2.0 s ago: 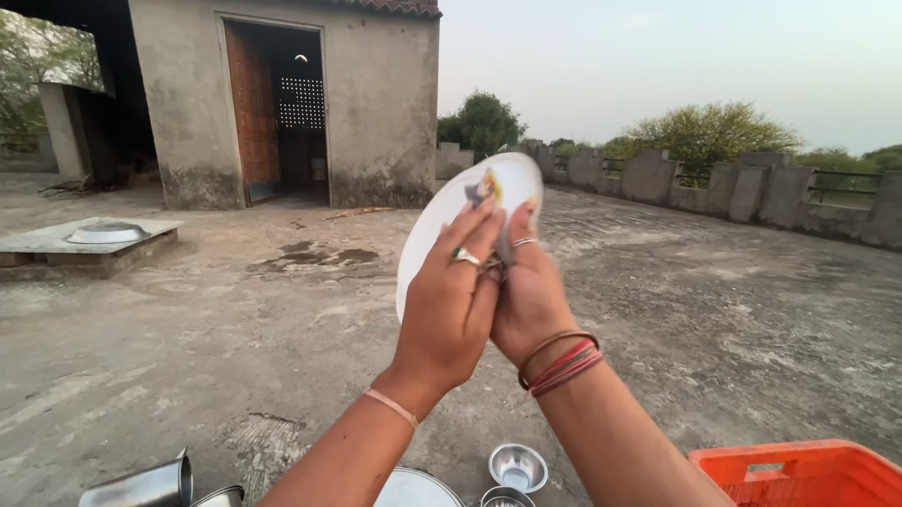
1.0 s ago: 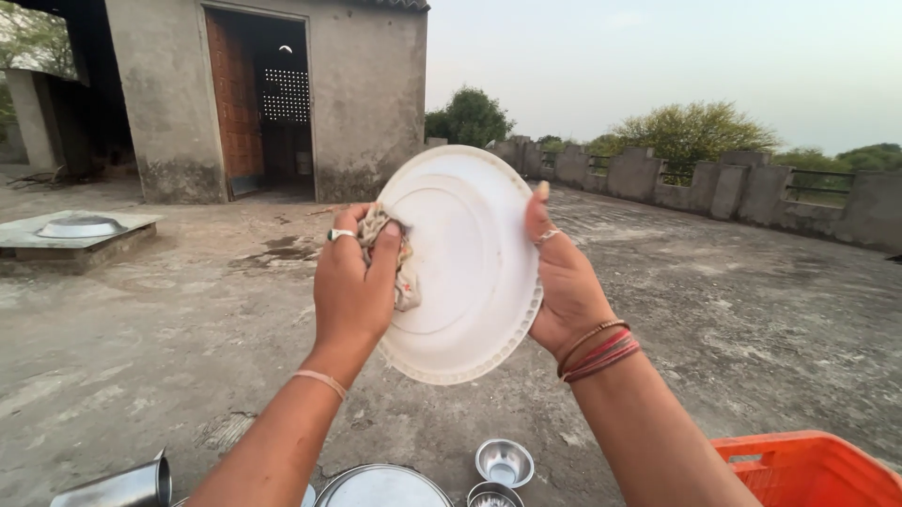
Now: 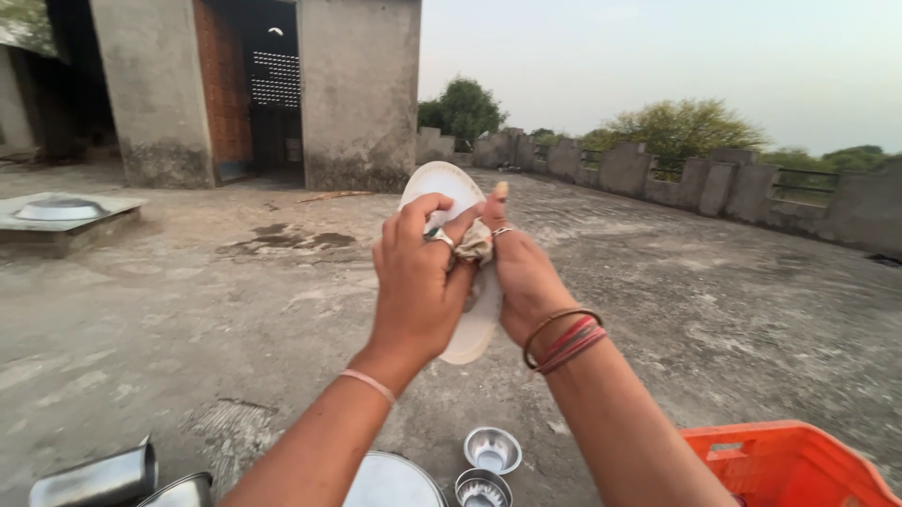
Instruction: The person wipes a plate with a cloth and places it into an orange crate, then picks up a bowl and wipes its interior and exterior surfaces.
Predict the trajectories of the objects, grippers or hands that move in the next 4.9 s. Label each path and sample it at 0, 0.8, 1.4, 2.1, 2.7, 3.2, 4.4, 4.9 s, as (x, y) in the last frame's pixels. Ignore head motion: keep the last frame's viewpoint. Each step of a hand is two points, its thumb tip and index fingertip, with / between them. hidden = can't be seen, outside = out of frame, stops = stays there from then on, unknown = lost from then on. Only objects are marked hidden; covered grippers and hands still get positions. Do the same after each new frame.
white plate with flower print: (451, 262) (492, 244) (422, 316) (504, 233) (474, 250) (434, 299) (656, 422) (669, 465)
patterned wiping cloth: (471, 245) (392, 248) (424, 198) (462, 254) (409, 245) (483, 266) (593, 397) (600, 437)
orange plastic crate: (789, 469) (789, 469) (789, 469) (789, 469) (789, 469) (789, 469) (789, 469) outside
left hand: (468, 263)/(477, 212) (397, 233)/(392, 233) (418, 206)/(410, 174) (445, 264)/(467, 242) (404, 236)/(400, 215) (488, 274)/(480, 237) (605, 387)/(594, 405) (608, 423)/(609, 440)
right hand: (499, 197)/(457, 221) (598, 161)/(521, 160) (471, 218)/(422, 237) (611, 202)/(541, 175) (566, 187)/(492, 184) (499, 230)/(455, 239) (747, 434)/(710, 443) outside

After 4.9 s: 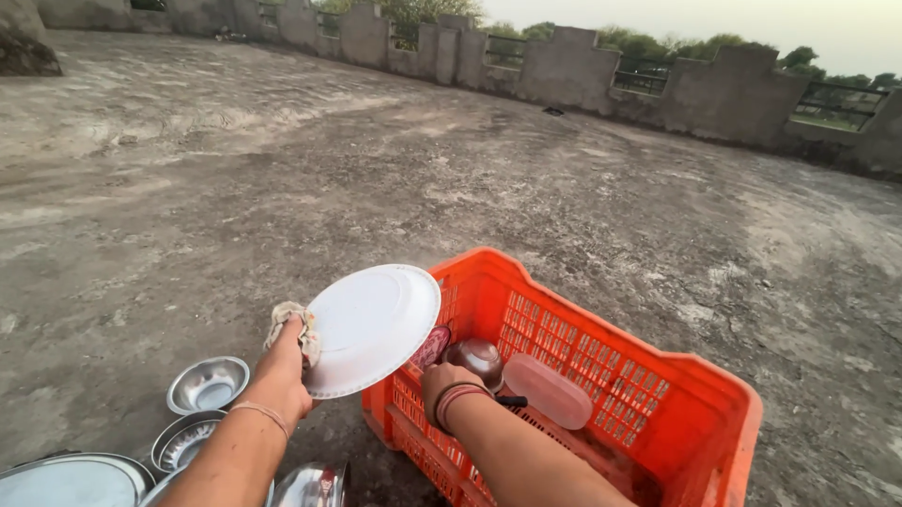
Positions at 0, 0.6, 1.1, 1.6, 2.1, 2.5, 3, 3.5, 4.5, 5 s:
white plate with flower print: (366, 330) (331, 370) (313, 369) (271, 360) (25, 453) outside outside outside outside outside
patterned wiping cloth: (293, 331) (260, 389) (229, 418) (175, 400) outside outside outside outside outside outside
orange plastic crate: (564, 401) (542, 389) (510, 380) (463, 373) stops
left hand: (295, 314)/(309, 329) (251, 376)/(271, 375) (211, 407)/(243, 388) (153, 391)/(179, 384) outside outside outside outside outside outside
right hand: (441, 410)/(440, 390) (408, 379)/(405, 367) (363, 365)/(352, 363) (334, 389)/(349, 336) (147, 496)/(175, 393) outside/(28, 504) outside outside outside outside

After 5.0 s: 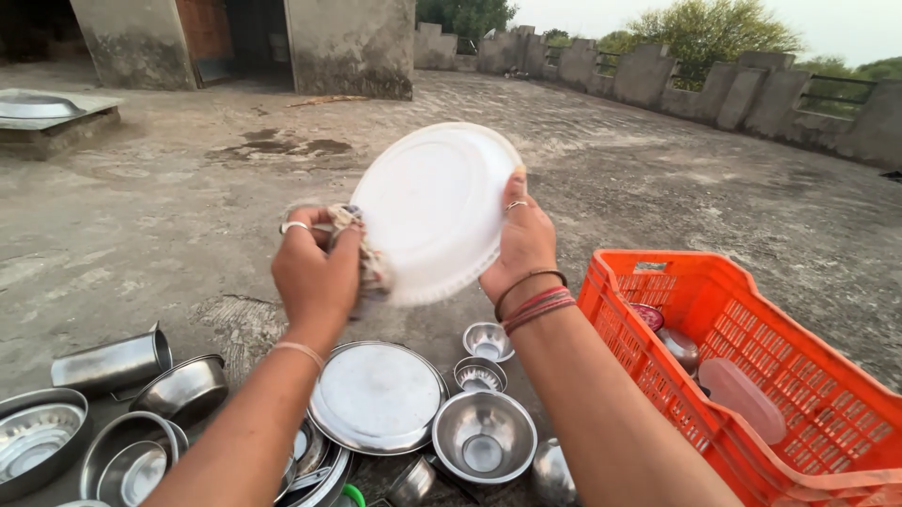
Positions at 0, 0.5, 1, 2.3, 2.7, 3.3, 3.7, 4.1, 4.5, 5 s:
white plate with flower print: (434, 213) (393, 224) (408, 262) (374, 234) (402, 281) (430, 177) (374, 168) (366, 287) (352, 180) (317, 208)
patterned wiping cloth: (355, 248) (447, 222) (345, 180) (452, 197) (347, 209) (341, 192) (367, 202) (320, 195) (286, 195) (376, 197)
left hand: (356, 226)/(336, 221) (431, 242)/(448, 207) (337, 194)/(339, 178) (449, 211)/(449, 167) (333, 184)/(335, 162) (349, 203)/(338, 179) (373, 213)/(353, 156) (323, 195)/(318, 170) (270, 204)/(290, 213) (379, 190)/(369, 137)
right hand: (515, 172)/(481, 174) (475, 179)/(426, 189) (463, 195)/(427, 217) (484, 171)/(421, 177) (424, 199)/(402, 228) (528, 154)/(461, 136) (386, 175)/(372, 163) (343, 234)/(347, 253) (407, 158)/(377, 162) (404, 169)/(361, 170)

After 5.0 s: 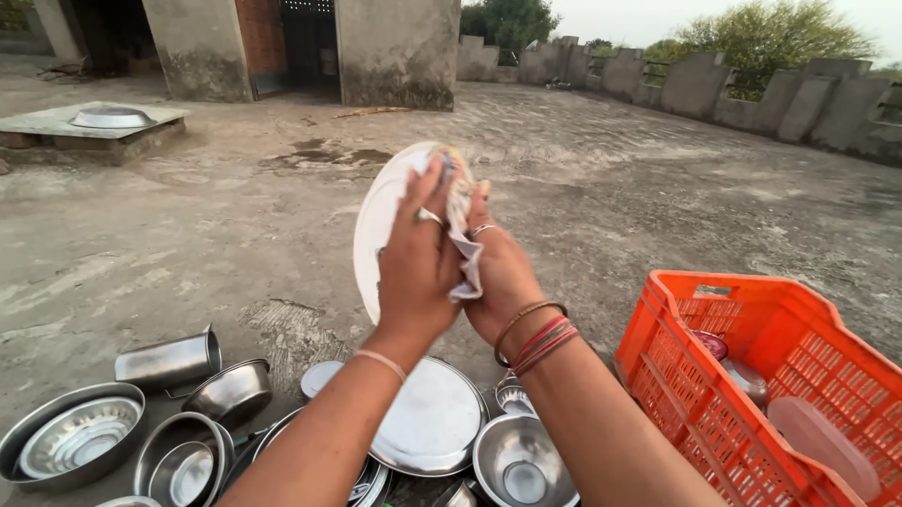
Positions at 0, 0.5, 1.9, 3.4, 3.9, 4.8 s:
white plate with flower print: (397, 232) (457, 236) (493, 230) (437, 259) (398, 314) (399, 277)
patterned wiping cloth: (459, 225) (377, 233) (455, 277) (491, 261) (417, 241) (484, 240)
left hand: (463, 219)/(456, 166) (401, 240)/(381, 202) (483, 293)/(447, 221) (491, 283)/(500, 257) (416, 245)/(404, 228) (486, 269)/(491, 235)
right hand: (484, 197)/(440, 196) (555, 172)/(482, 186) (590, 219)/(533, 197) (539, 226)/(502, 227) (452, 253)/(436, 259) (517, 222)/(474, 234)

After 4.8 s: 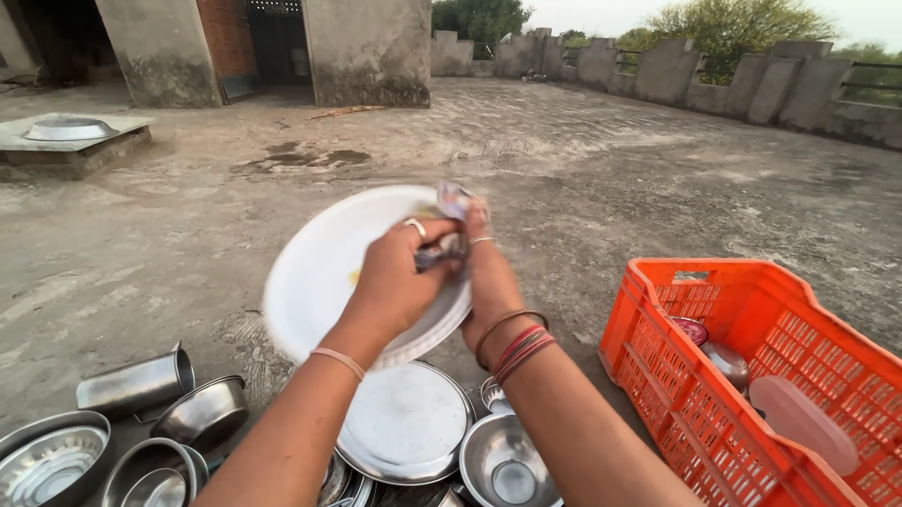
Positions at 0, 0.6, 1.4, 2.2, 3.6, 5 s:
white plate with flower print: (364, 276) (412, 274) (365, 299) (387, 264) (454, 253) (445, 269)
patterned wiping cloth: (448, 232) (339, 228) (402, 203) (457, 239) (403, 271) (397, 271)
left hand: (452, 263)/(455, 227) (369, 252)/(337, 244) (414, 228)/(418, 197) (468, 252)/(467, 217) (426, 311)/(399, 279) (381, 291)/(368, 277)
right hand: (483, 212)/(441, 227) (470, 219)/(456, 221) (433, 232)/(420, 235) (493, 211)/(460, 218) (534, 213)/(518, 224) (517, 207)/(500, 221)

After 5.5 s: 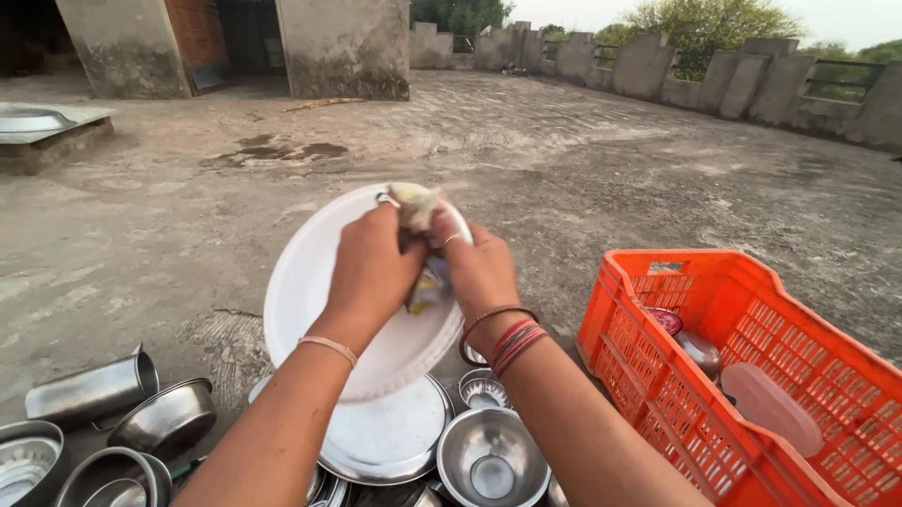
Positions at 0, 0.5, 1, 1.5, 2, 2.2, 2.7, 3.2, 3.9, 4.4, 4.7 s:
white plate with flower print: (369, 290) (375, 291) (423, 244) (427, 251) (401, 298) (430, 277) (407, 294) (487, 292) (712, 328) (741, 438) (736, 447)
patterned wiping cloth: (420, 232) (364, 232) (413, 274) (446, 294) (377, 250) (389, 295) (470, 297) (429, 280) (663, 319) (727, 394) (685, 346)
left hand: (423, 238)/(404, 230) (352, 231)/(344, 215) (404, 293)/(399, 273) (446, 314)/(442, 269) (363, 258)/(360, 259) (370, 286)/(358, 289) (476, 289)/(474, 279) (433, 289)/(426, 267) (648, 296)/(659, 300) (729, 385)/(721, 359) (673, 326)/(663, 334)
right hand: (454, 211)/(436, 223) (453, 201)/(432, 236) (528, 187)/(492, 208) (529, 203)/(494, 228) (450, 228)/(446, 241) (506, 210)/(489, 232) (499, 221)/(477, 243) (528, 241)/(521, 234) (746, 319)/(724, 314) (829, 371)/(820, 390) (742, 333)/(721, 338)

